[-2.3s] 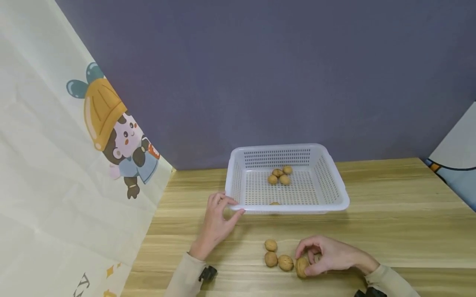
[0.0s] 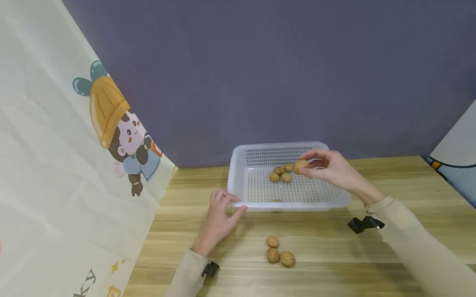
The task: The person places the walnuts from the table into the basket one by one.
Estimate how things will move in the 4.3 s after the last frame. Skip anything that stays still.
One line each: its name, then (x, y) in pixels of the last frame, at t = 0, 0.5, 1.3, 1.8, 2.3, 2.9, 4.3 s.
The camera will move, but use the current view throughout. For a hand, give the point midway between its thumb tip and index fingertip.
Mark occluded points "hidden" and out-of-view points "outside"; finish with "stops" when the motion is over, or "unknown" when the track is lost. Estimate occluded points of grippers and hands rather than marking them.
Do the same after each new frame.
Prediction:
large brown walnut: (300, 167) (295, 143) (293, 155) (294, 171) stops
right hand: (304, 166) (298, 140) (295, 153) (297, 170) (296, 172) (296, 163) (282, 252)

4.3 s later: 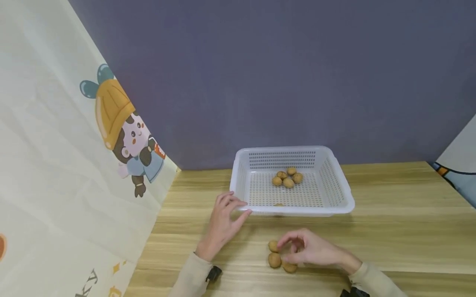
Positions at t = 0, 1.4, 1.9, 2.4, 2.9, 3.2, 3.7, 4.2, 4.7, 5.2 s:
ridged brown walnut: (289, 266) (288, 267) (287, 268) (290, 253) (290, 225) (290, 206) (283, 181) (277, 160) (275, 158) (273, 166)
right hand: (283, 256) (290, 272) (290, 272) (290, 258) (290, 228) (290, 208) (284, 183) (278, 159) (276, 157) (274, 168)

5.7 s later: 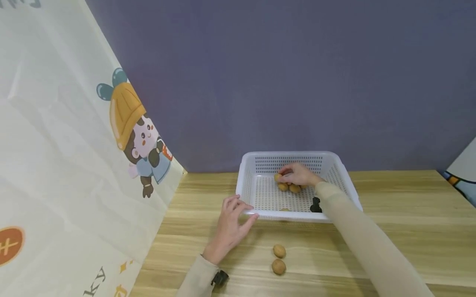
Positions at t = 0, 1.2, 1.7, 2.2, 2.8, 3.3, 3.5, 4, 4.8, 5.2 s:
small tan walnut: (279, 251) (279, 251) (279, 251) (279, 251) (281, 245) (281, 245) (281, 246) (286, 239) (266, 162) (271, 144)
right hand: (280, 177) (285, 173) (283, 235) (287, 243) (284, 248) (285, 250) (285, 250) (290, 241) (271, 162) (273, 144)

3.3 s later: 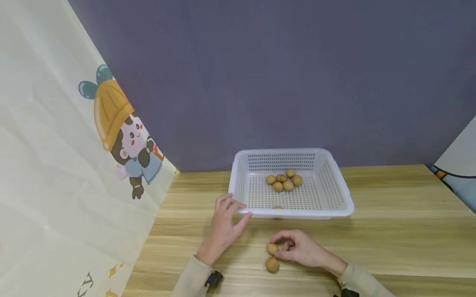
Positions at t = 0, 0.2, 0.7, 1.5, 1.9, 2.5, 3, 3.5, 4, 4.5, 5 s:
small tan walnut: (272, 248) (273, 249) (276, 244) (257, 164) (263, 145) (269, 176) (268, 185) stops
right hand: (275, 253) (275, 253) (280, 246) (261, 164) (266, 145) (270, 175) (269, 185) (269, 188) (273, 170) (269, 193) (271, 242)

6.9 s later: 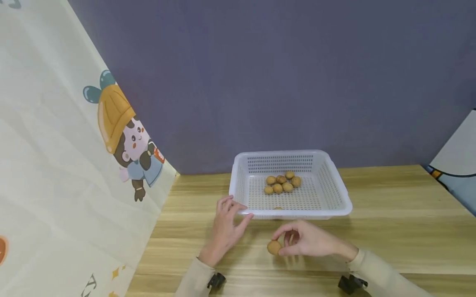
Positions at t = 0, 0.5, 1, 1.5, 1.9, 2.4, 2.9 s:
round darker walnut: (274, 247) (267, 207) (268, 178) (283, 163) (290, 170) (291, 179) (291, 179)
right hand: (279, 251) (272, 209) (273, 178) (286, 162) (293, 169) (293, 178) (295, 174)

